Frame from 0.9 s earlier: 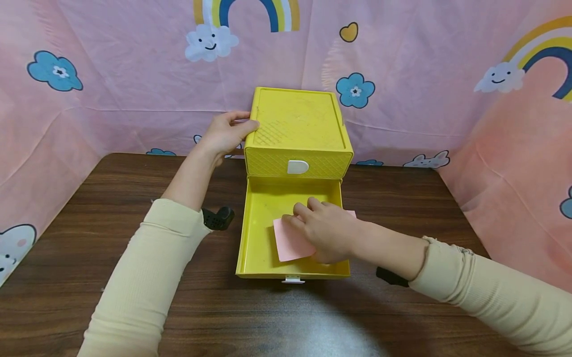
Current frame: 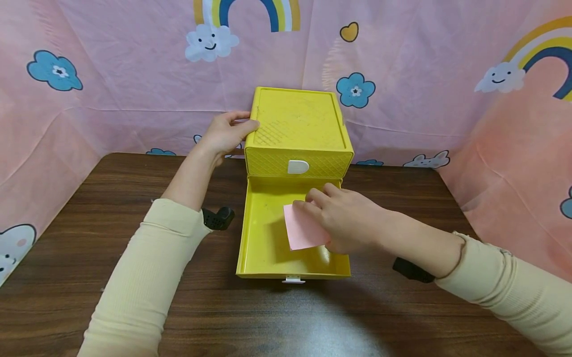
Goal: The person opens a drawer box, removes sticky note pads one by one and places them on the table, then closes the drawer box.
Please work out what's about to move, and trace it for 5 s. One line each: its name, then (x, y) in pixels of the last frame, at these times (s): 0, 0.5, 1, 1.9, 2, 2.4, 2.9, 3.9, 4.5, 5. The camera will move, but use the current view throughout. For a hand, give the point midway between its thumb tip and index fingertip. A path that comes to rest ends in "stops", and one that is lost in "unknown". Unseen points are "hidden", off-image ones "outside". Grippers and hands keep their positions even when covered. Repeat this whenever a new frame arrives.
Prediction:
pink sticky note pad: (307, 225) (323, 215) (340, 211) (360, 206) (363, 205) (369, 205) (370, 211) (369, 217) (371, 220) (373, 222)
right hand: (303, 224) (315, 218) (330, 214) (351, 206) (354, 205) (360, 205) (361, 210) (361, 217) (364, 219) (367, 221)

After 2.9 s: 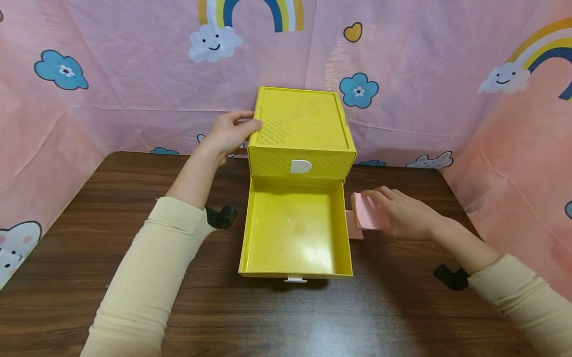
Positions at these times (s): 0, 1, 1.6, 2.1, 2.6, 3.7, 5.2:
pink sticky note pad: (372, 211) (372, 218) (374, 221) (376, 222) stops
right hand: (363, 210) (363, 217) (366, 220) (369, 222) stops

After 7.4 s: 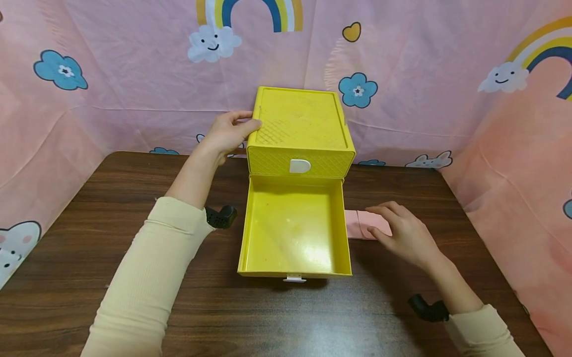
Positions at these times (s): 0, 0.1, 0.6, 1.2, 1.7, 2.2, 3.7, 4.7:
right hand: (358, 221) (357, 221) (350, 222) (333, 232) (317, 248) (301, 265) (283, 283) (287, 277)

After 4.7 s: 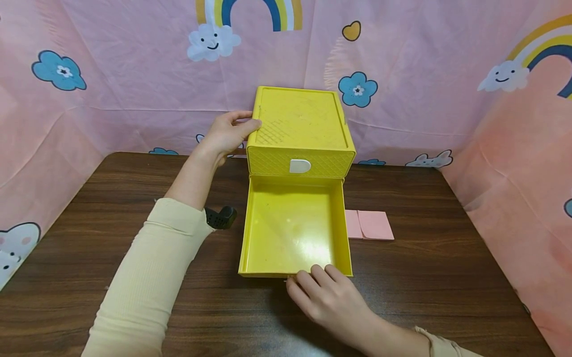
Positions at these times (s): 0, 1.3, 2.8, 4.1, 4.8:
yellow drawer with white handle: (296, 228) (295, 228) (295, 216) (295, 208) (295, 204)
right hand: (288, 278) (289, 274) (285, 250) (286, 234) (285, 223)

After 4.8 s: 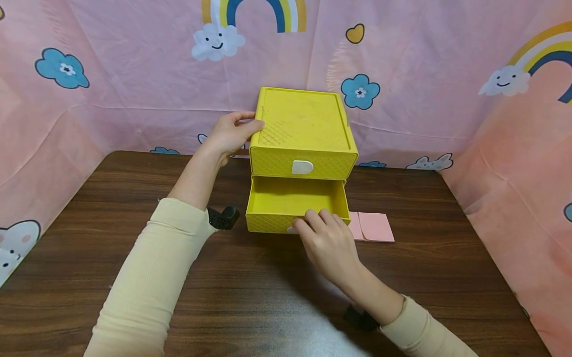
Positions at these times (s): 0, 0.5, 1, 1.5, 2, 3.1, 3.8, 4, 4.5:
yellow drawer with white handle: (298, 205) (297, 203) (298, 198) (298, 195) (298, 193) stops
right hand: (287, 224) (291, 215) (292, 208) (293, 201) (293, 195) (293, 186) (293, 184) (292, 184) (294, 190)

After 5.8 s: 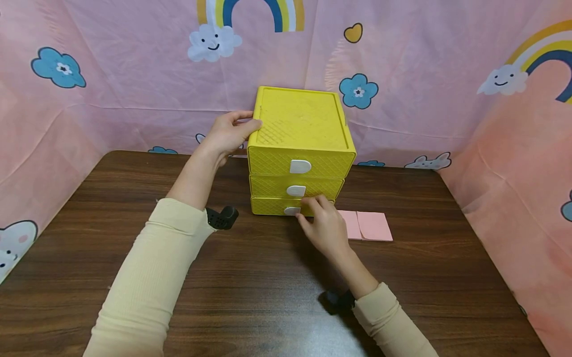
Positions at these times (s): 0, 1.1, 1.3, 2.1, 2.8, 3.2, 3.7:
yellow drawer with white handle: (292, 207) (292, 207) (292, 207) (292, 211) (291, 215) (292, 218) (292, 221)
right hand: (291, 208) (286, 210) (287, 210) (287, 216) (288, 223) (288, 228) (288, 234)

